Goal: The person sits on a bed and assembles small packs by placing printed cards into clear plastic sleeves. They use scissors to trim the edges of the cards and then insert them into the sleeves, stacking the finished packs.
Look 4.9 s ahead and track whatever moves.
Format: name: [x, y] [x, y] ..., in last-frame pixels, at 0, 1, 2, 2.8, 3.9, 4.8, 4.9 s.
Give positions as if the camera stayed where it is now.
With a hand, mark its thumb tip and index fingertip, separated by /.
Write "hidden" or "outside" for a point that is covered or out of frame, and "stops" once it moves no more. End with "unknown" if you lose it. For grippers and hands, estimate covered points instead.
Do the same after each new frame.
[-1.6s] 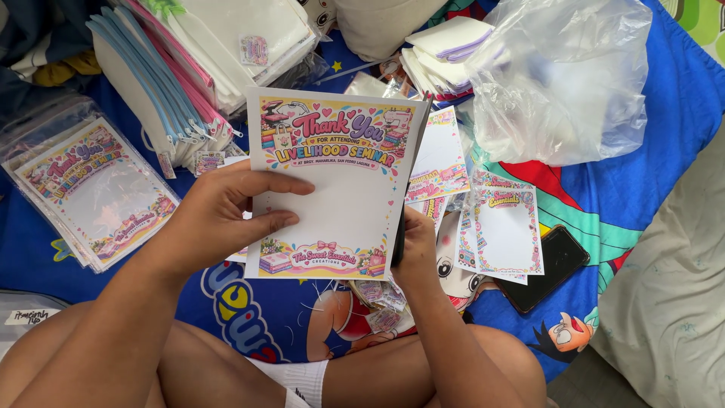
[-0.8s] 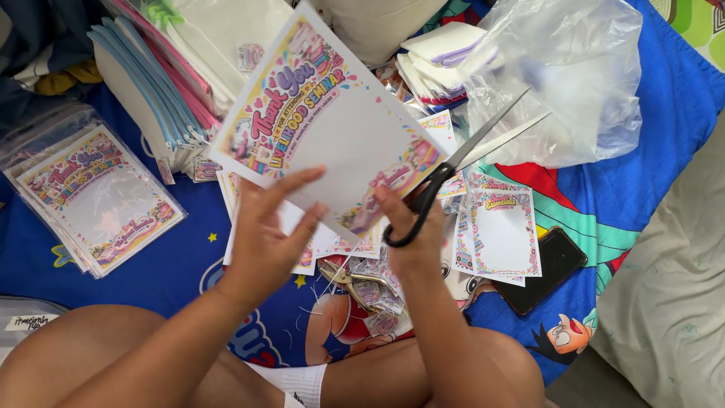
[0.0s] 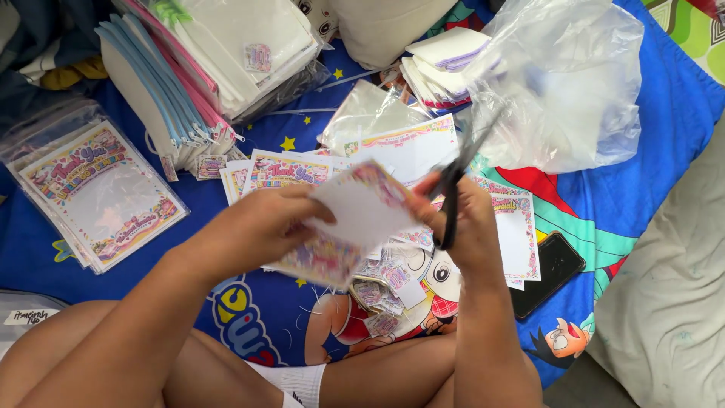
colorful printed thank-you card: [346, 221] [229, 72] [239, 81] [268, 95] [285, 115] [309, 138] [313, 145]
black-handled scissors: [453, 172] [356, 212] [356, 209] [362, 206] [374, 212] [382, 211] [385, 209]
left hand: [312, 237]/[329, 222] [244, 152]/[224, 112] [246, 156]/[231, 115] [258, 170]/[247, 126] [269, 184]/[268, 143] [286, 199]/[289, 161] [285, 202]/[290, 164]
right hand: [412, 201]/[424, 195] [337, 243]/[347, 255] [337, 241]/[346, 255] [342, 236]/[348, 252] [346, 232]/[350, 247] [356, 231]/[353, 231] [360, 233]/[356, 232]

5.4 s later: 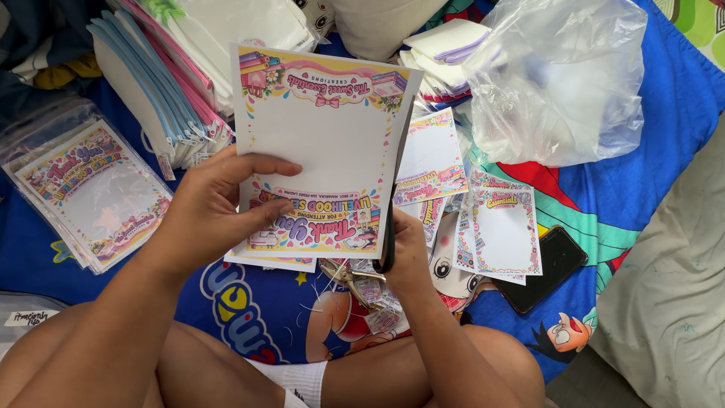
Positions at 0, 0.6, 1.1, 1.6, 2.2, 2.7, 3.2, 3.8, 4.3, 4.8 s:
colorful printed thank-you card: [321, 155] [335, 167] [341, 177] [214, 60] [457, 159] [504, 145] [502, 143] [390, 194] [410, 165] [588, 171]
black-handled scissors: [391, 210] [400, 213] [405, 217] [336, 231] [348, 247] stops
clear plastic sleeve: hidden hidden hidden hidden [368, 119] [360, 122] [322, 96] [223, 29] outside [333, 152]
left hand: [290, 210]/[298, 174] [300, 218]/[310, 184] [304, 225]/[314, 190] [233, 142]/[218, 89] [347, 159]/[354, 109] [364, 109]/[367, 101] unknown
right hand: [363, 230]/[357, 214] [371, 224]/[366, 214] [378, 222]/[371, 214] [350, 265]/[369, 247] [497, 177]/[507, 174] [543, 170]/[553, 169] [536, 169]/[548, 164] [381, 148]/[382, 142] [457, 182]/[443, 173] [633, 197]/[649, 187]

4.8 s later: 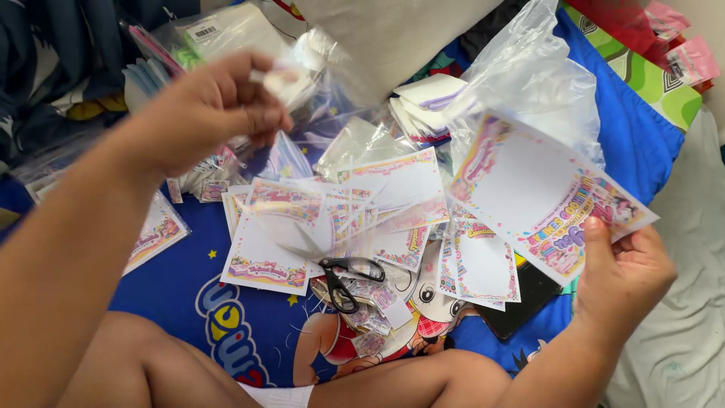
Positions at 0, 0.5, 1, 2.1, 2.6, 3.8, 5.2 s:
colorful printed thank-you card: [546, 195] [483, 202] [464, 201] [421, 208] [398, 209] [380, 239] [376, 241]
clear plastic sleeve: [323, 176] [304, 212] [314, 211] [309, 208] [312, 210] [309, 216] [303, 220]
left hand: [274, 118]/[289, 85] [267, 189]/[266, 154] [342, 264]/[346, 235] [306, 216]/[305, 200] [334, 239]/[326, 210] [354, 239]/[352, 219] [335, 255]/[350, 218]
right hand: [583, 217]/[595, 208] [517, 222]/[527, 210] [498, 218]/[503, 209] [461, 223]/[466, 209] [431, 218]/[436, 207] [413, 239]/[418, 243] [405, 242]/[400, 237]

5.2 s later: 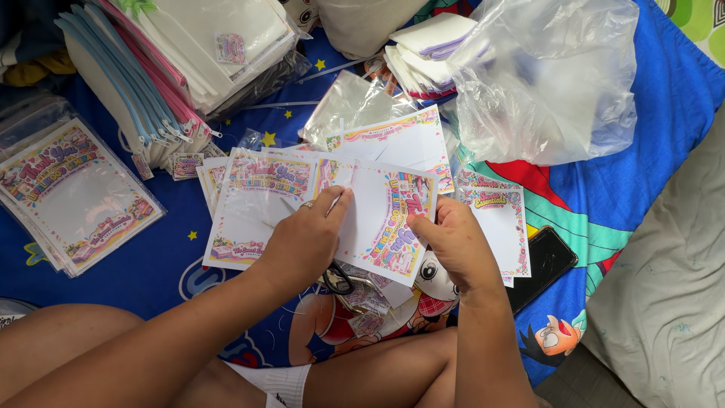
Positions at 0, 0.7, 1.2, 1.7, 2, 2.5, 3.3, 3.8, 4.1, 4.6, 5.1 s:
colorful printed thank-you card: [374, 218] [367, 209] [350, 207] [358, 207] [346, 203] [354, 200] [347, 190] [331, 179] [321, 173] [318, 173] [318, 167]
clear plastic sleeve: [289, 195] [293, 190] [303, 190] [302, 190] [311, 190] [312, 190] [320, 185] [319, 175] [311, 168] stops
left hand: [328, 234]/[344, 192] [327, 230]/[344, 182] [332, 231]/[352, 183] [333, 227]/[353, 179] [338, 232]/[358, 186] [340, 234]/[359, 185] [349, 240]/[365, 187] [360, 248]/[381, 195] [362, 249]/[384, 195] [367, 250]/[385, 194] [372, 251]/[389, 198]
right hand: [407, 218]/[401, 212] [404, 216]/[396, 209] [385, 218]/[383, 215] [393, 219]/[390, 212] [385, 218]/[383, 216] [384, 216]/[384, 212] [378, 210]/[382, 219] [371, 205]/[369, 212] [370, 207]/[366, 209] stops

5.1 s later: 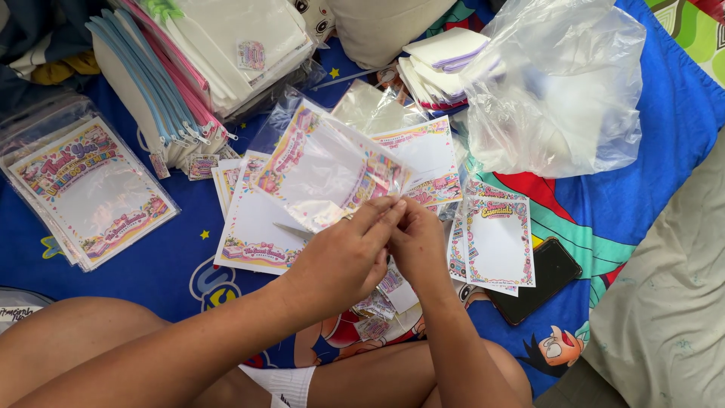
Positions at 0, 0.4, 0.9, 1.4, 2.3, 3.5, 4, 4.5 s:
colorful printed thank-you card: [331, 170] [328, 179] [341, 187] [349, 230] [345, 235] [328, 190] [366, 204] [335, 208]
clear plastic sleeve: [325, 165] [323, 177] [333, 186] [346, 230] [343, 235] [326, 190] [366, 204] [339, 202]
left hand: [382, 253]/[399, 202] [374, 245]/[390, 198] [384, 253]/[406, 200] [333, 223]/[348, 155] [316, 226]/[329, 187] [380, 224]/[365, 224] [377, 212]/[361, 215] [357, 176]/[349, 195]
right hand: [379, 216]/[379, 211] [379, 210]/[377, 213] [382, 211]/[387, 196] [374, 236]/[379, 204] [390, 234]/[387, 230] [376, 211]/[382, 219] [379, 203]/[393, 199] [372, 263]/[385, 189]

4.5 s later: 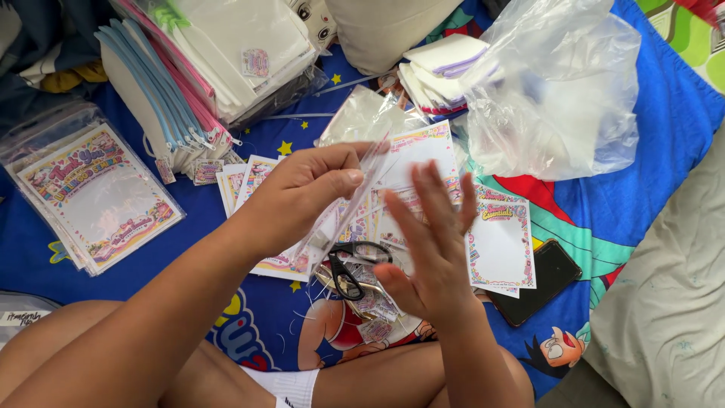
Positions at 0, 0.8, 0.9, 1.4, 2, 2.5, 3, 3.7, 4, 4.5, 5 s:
colorful printed thank-you card: [338, 210] [309, 209] [298, 205] [357, 182] [332, 187] [365, 196] [332, 184] [337, 197] [332, 194] [332, 203] [326, 189]
clear plastic sleeve: [342, 204] [315, 199] [307, 196] [357, 174] [332, 183] [364, 193] [332, 184] [337, 197] [332, 194] [332, 203] [326, 189]
left hand: [359, 178]/[351, 197] [324, 149]/[333, 167] [311, 140]/[331, 151] [308, 140]/[283, 96] [306, 141]/[290, 103] [281, 111]/[261, 91] [352, 198]/[341, 199] [374, 260]/[369, 251] [380, 268]/[376, 253] [383, 274]/[387, 247] [381, 259]/[384, 235]
right hand: [374, 263]/[386, 190] [338, 241]/[335, 186] [326, 245]/[343, 177] [401, 192]/[405, 166] [386, 159]/[388, 150] [414, 174]/[418, 176] [349, 221]/[355, 212] [376, 242]/[373, 239] [383, 235]/[376, 236] [373, 242]/[370, 236] [372, 237]/[368, 222]

